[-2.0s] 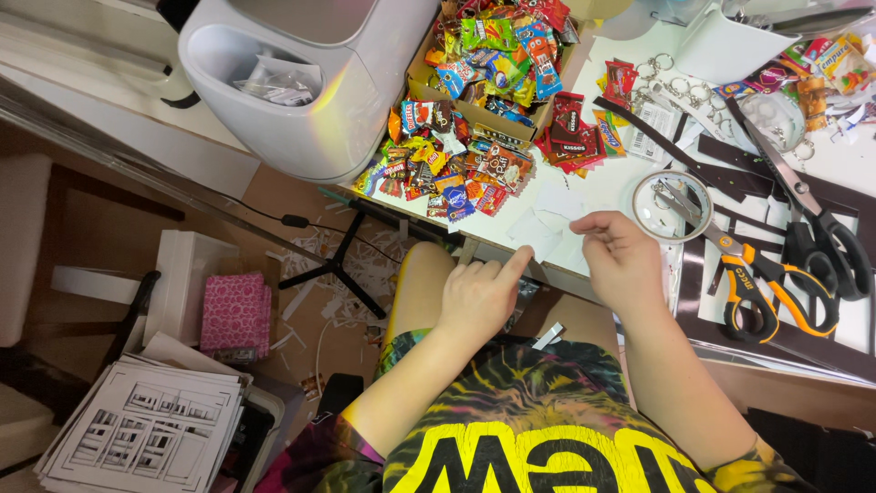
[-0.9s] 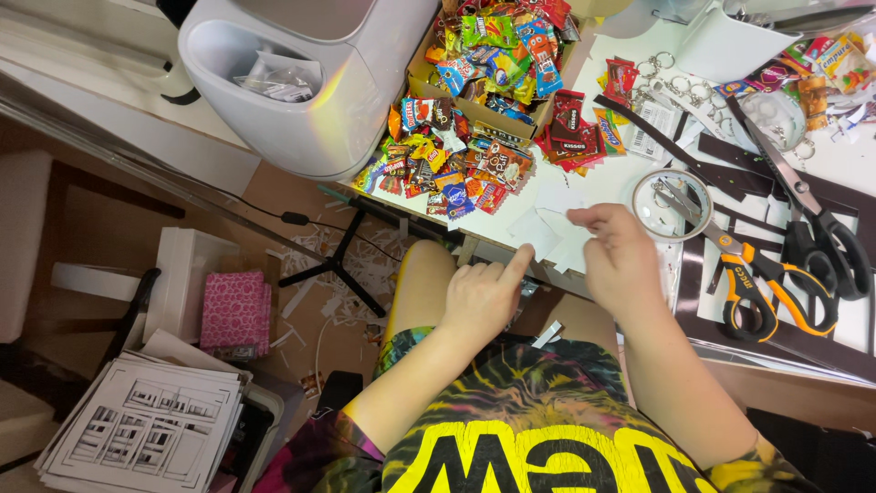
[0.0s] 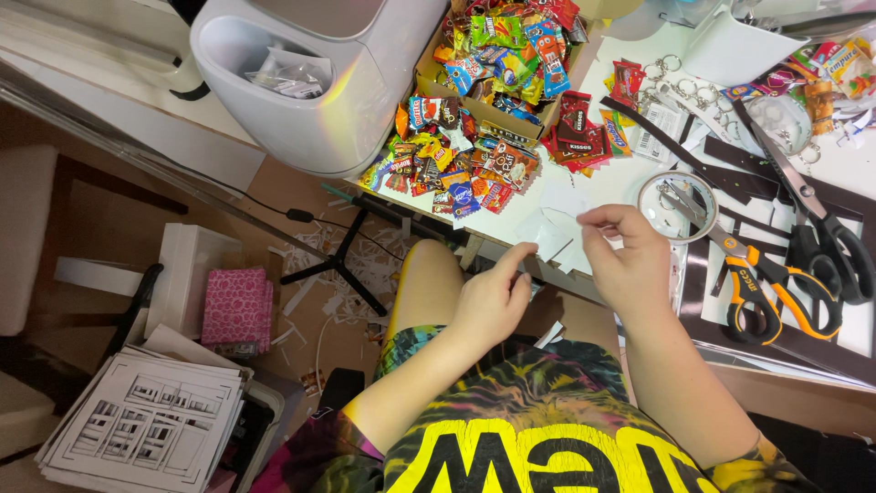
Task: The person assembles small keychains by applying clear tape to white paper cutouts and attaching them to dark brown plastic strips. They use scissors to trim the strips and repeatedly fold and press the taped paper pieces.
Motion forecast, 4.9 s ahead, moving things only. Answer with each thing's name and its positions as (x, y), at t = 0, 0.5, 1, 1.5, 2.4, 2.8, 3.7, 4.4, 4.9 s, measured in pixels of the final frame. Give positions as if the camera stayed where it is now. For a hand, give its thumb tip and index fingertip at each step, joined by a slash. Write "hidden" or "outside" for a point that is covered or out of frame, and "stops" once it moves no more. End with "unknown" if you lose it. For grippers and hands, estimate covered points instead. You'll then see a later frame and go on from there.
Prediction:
left hand: (527, 279)/(535, 248) (533, 261)/(533, 255) (520, 261)/(526, 258) (531, 264)/(512, 273) (534, 261)/(516, 262) (508, 267)/(492, 261) (495, 267)/(498, 259) (506, 248)/(479, 238) (505, 248)/(477, 239)
right hand: (587, 233)/(586, 223) (576, 249)/(581, 240) (587, 246)/(583, 239) (573, 223)/(572, 206) (570, 240)/(571, 234) (569, 232)/(564, 230) stops

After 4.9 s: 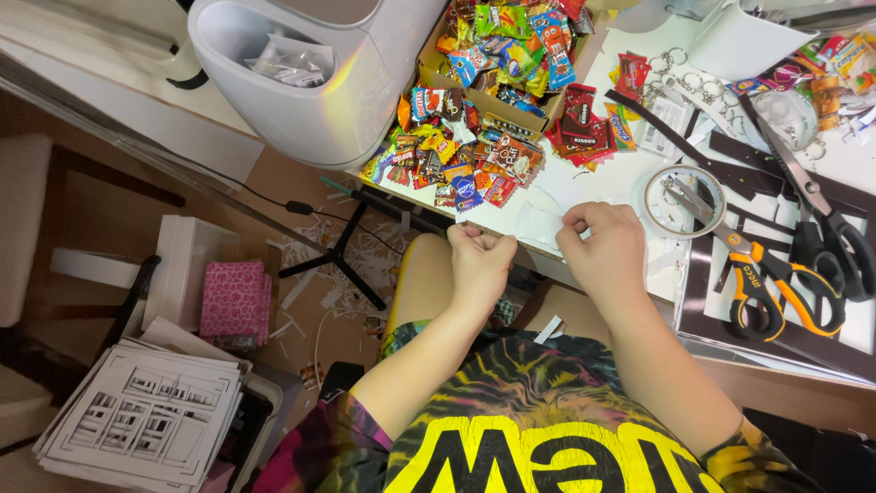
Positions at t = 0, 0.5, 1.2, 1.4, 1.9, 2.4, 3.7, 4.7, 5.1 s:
long dark brown strip: (660, 126) (660, 126) (660, 126) (660, 126) (660, 126) (660, 126) (641, 148) (691, 263) (647, 237)
left hand: (508, 242)/(480, 233) (508, 240)/(481, 234) (492, 242)/(470, 233) (508, 251)/(500, 246) (601, 288)/(606, 256) (645, 312)/(636, 245) (628, 294)/(647, 255) (611, 255)/(613, 230) (587, 276)/(583, 255)
right hand: (571, 229)/(568, 227) (598, 218)/(582, 208) (617, 225)/(609, 214) (602, 224)/(598, 217) (647, 247)/(648, 243) (685, 243)/(687, 223) (711, 195)/(722, 182) (769, 258)/(762, 245) (765, 278)/(765, 254)

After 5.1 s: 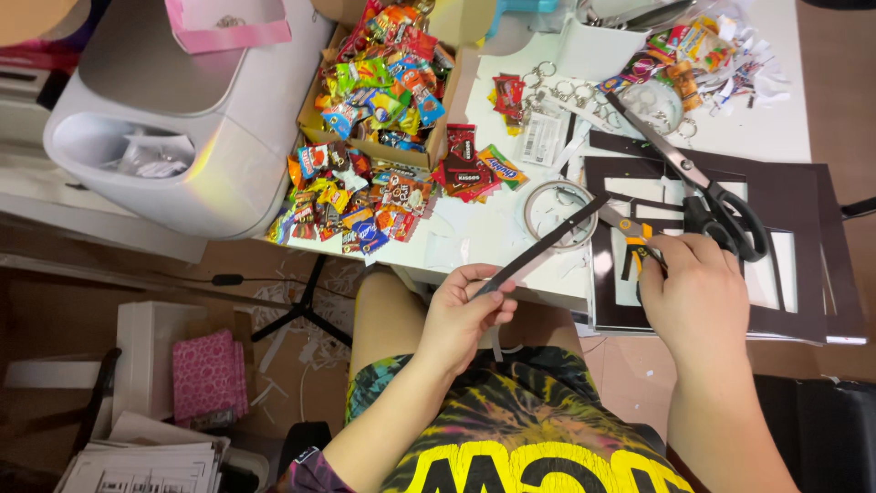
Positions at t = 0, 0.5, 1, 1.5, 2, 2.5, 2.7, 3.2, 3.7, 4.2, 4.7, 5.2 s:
orange and black scissors: (643, 242) (643, 242) (648, 243) (677, 280) (663, 350) (693, 390) (700, 408) (677, 418) (660, 371) (667, 360) (649, 358) (656, 361)
long dark brown strip: (542, 246) (539, 249) (551, 241) (551, 209) (582, 184) (577, 189) (577, 203) stops
left hand: (501, 294)/(495, 274) (484, 313)/(500, 269) (491, 298)/(501, 275) (509, 249)/(515, 236) (572, 253)/(549, 209) (582, 267)/(565, 220) (641, 299)/(625, 281) (658, 293)/(649, 279) (655, 304)/(656, 295) (653, 299)/(656, 291) stops
right hand: (660, 262)/(655, 239) (660, 293)/(653, 247) (671, 283)/(670, 236) (693, 328)/(699, 280) (653, 402)/(635, 350) (689, 432)/(659, 396) (718, 458)/(653, 404) (685, 458)/(638, 418) (652, 402)/(627, 402) (668, 378)/(624, 404) (638, 388)/(628, 367) (636, 388)/(624, 369)

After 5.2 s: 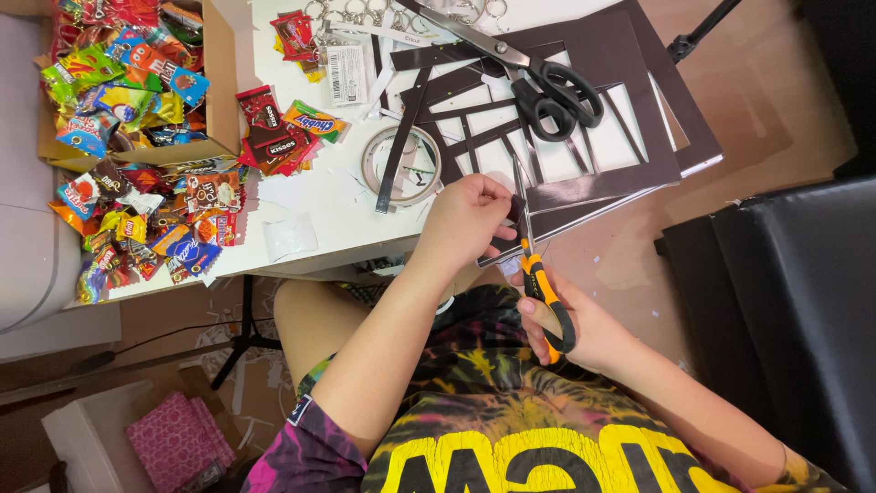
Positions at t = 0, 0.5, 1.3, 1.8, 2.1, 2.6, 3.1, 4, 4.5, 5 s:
orange and black scissors: (532, 266) (566, 288) (549, 274) (544, 263) (546, 261) (548, 260) (548, 262) (552, 253) (489, 174) (454, 166)
small dark brown adhesive piece: hidden hidden (528, 190) (531, 190) (532, 193) (534, 193) (532, 193) (514, 180) (377, 227) (374, 238)
left hand: (506, 203)/(511, 202) (519, 211)/(514, 188) (517, 191)/(518, 174) (522, 186)/(516, 169) (523, 188)/(524, 176) (532, 189)/(524, 183) (530, 189)/(520, 184) (508, 179)/(507, 168) (379, 240)/(369, 217) (373, 247)/(364, 238)
right hand: (522, 299)/(513, 284) (581, 319)/(542, 306) (554, 310)/(526, 295) (547, 294)/(521, 283) (550, 290)/(523, 281) (553, 291)/(526, 277) (554, 291)/(526, 278) (535, 296)/(533, 271) (515, 218)/(506, 167) (431, 226)/(426, 196)

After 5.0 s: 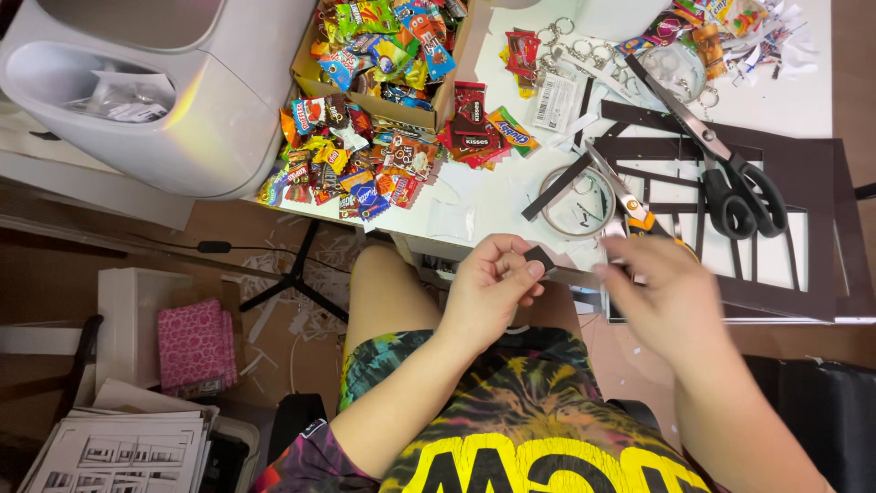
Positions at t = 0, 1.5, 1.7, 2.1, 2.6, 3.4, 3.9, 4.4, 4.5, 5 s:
small dark brown adhesive piece: (539, 259) (519, 270) (511, 283) (501, 293) (501, 297) (460, 287) (458, 287) (485, 286) (482, 289) (473, 248)
left hand: (538, 267)/(527, 254) (512, 292)/(516, 264) (502, 294)/(509, 275) (504, 306)/(499, 277) (491, 292)/(497, 288) (443, 270)/(449, 274) (448, 281)/(449, 273) (460, 291)/(470, 289) (457, 291)/(469, 290) (430, 271)/(432, 250)
right hand: (600, 271)/(603, 242) (522, 281)/(522, 283) (515, 285)/(514, 294) (504, 291)/(506, 302) (506, 298)/(511, 308) (506, 297)/(517, 291) (484, 292)/(482, 285) (501, 285)/(500, 274) (496, 290)/(495, 278) (484, 256)/(485, 244)

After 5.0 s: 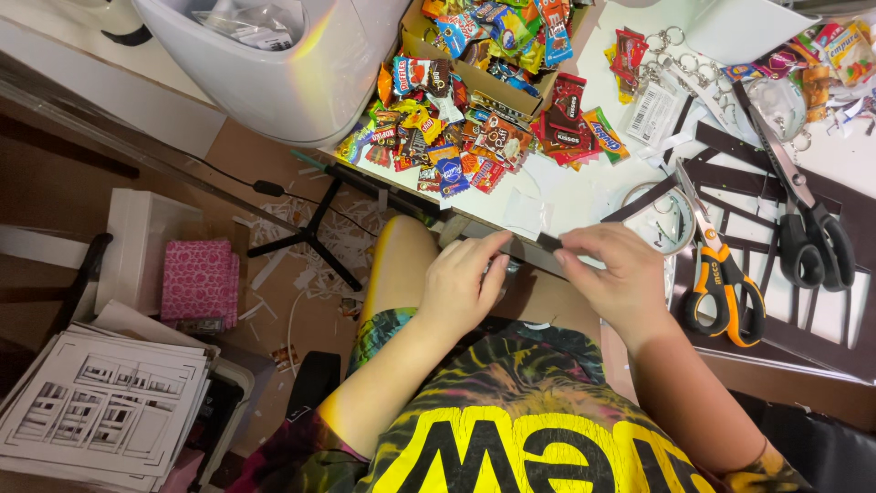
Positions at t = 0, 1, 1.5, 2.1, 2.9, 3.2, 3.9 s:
small dark brown adhesive piece: (549, 242) (529, 214) stops
right hand: (558, 253)/(564, 241) (544, 219)/(541, 217) (542, 222)/(540, 218) (539, 222)/(536, 214) (537, 232)/(528, 209) (532, 234)/(528, 210) (538, 230)/(535, 205)

